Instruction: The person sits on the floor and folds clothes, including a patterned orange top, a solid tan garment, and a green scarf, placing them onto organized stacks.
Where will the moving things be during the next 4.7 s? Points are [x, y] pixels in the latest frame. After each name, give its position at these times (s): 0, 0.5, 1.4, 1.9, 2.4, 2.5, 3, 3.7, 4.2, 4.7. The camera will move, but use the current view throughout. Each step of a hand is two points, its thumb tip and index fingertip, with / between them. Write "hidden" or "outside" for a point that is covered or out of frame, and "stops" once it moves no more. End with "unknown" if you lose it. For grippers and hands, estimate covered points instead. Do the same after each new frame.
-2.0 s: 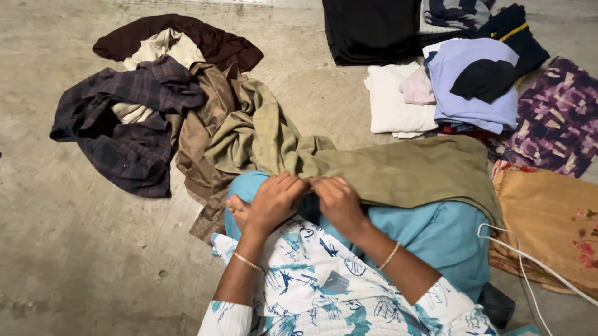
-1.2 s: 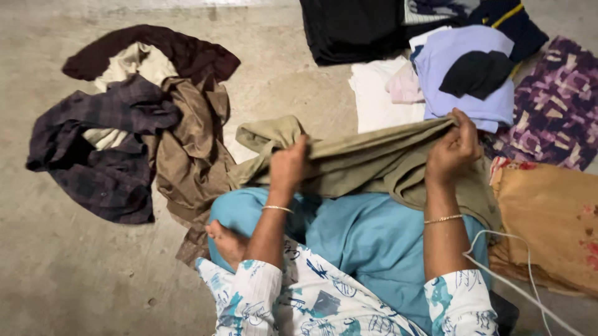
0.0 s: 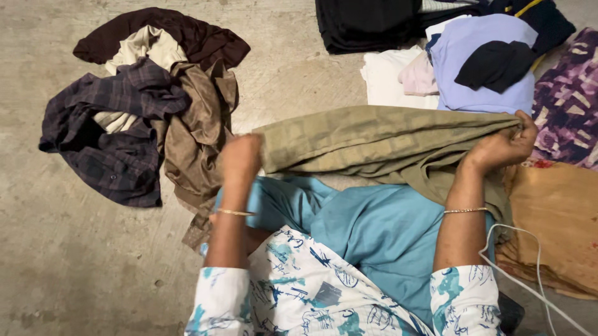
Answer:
olive green garment: [391, 146] [390, 146] [394, 146] [388, 146] [390, 146] [390, 145] [393, 145] [389, 146] [386, 147] [375, 137]
left hand: [256, 155]/[259, 151] [305, 140]/[309, 131] [293, 128]/[289, 129] [285, 156]/[287, 153] [267, 155]/[268, 159] [268, 161]/[268, 163] [277, 154]/[277, 149] [241, 119]/[241, 112] [244, 146]/[251, 142] [187, 87]/[190, 84]
right hand: [508, 125]/[516, 115] [506, 124]/[514, 113] [503, 123]/[511, 110] [512, 120]/[520, 112] [509, 123]/[516, 114] [510, 124]/[514, 113] [509, 123]/[517, 116] [516, 123]/[530, 115] [517, 124]/[530, 114] [537, 116]/[552, 107]

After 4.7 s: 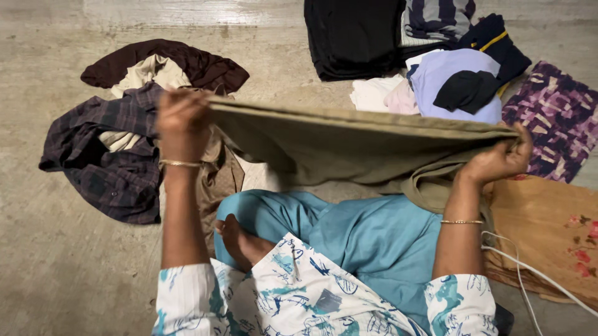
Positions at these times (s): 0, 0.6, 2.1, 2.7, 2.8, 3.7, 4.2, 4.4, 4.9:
olive green garment: [369, 149] [359, 138] [366, 163] [365, 152] stops
left hand: [206, 104]/[210, 101] [155, 79]/[163, 69] [313, 143]/[312, 128] [283, 138]/[281, 120] [270, 134]/[271, 121] [284, 126]/[280, 113] [316, 136]/[318, 121] [310, 126]/[311, 114] [311, 128]/[307, 122]
right hand: [505, 133]/[516, 125] [522, 117]/[526, 109] [331, 154]/[331, 137] [360, 149]/[355, 140] [377, 144]/[373, 134] [340, 148]/[335, 134] [325, 147]/[317, 137] [325, 148]/[321, 137] [332, 141]/[329, 134]

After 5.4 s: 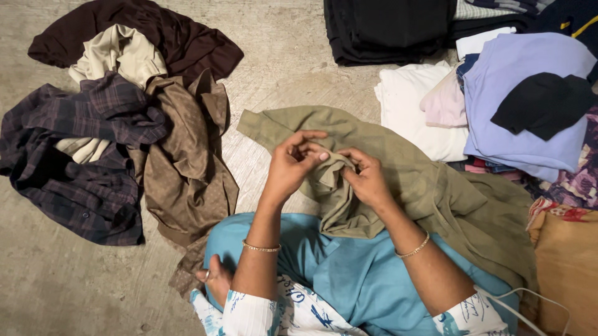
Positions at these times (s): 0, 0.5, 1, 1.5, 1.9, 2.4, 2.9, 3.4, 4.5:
olive green garment: [397, 182] [400, 182] [403, 183] [406, 183] stops
left hand: [322, 155]/[321, 135] [323, 151]/[320, 131] [324, 160]/[322, 139] [325, 158]/[327, 152] [339, 178]/[338, 156] [304, 165]/[326, 153] [304, 155]/[313, 145] [316, 157]/[315, 153] [345, 185]/[342, 161]
right hand: [341, 167]/[336, 155] [344, 165]/[340, 153] [352, 170]/[346, 163] [353, 163]/[350, 157] [357, 158]/[354, 151] [342, 172]/[343, 157] [362, 163]/[354, 151] [363, 159]/[357, 148] [350, 173]/[355, 162]

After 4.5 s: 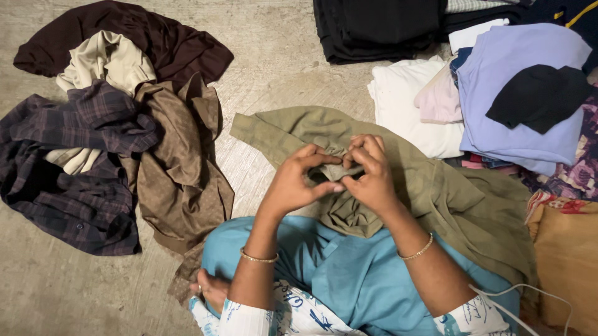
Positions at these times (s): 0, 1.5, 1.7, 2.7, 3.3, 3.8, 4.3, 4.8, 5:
olive green garment: [402, 182] [398, 183] [398, 182] [364, 178] [357, 180] [357, 179] [367, 174] [359, 176] [355, 178]
left hand: [338, 185]/[333, 161] [322, 169]/[326, 153] [320, 172]/[323, 158] [179, 143]/[166, 131] [171, 188]/[159, 180] [181, 187]/[165, 182] [179, 184]/[163, 184] [168, 186]/[157, 186] [164, 196]/[158, 192]
right hand: [343, 172]/[347, 161] [333, 175]/[333, 169] [330, 178]/[333, 173] [319, 208]/[323, 207] [340, 198]/[340, 187] [333, 219]/[332, 211] [339, 216]/[339, 209] [352, 208]/[342, 205] [363, 200]/[358, 194]

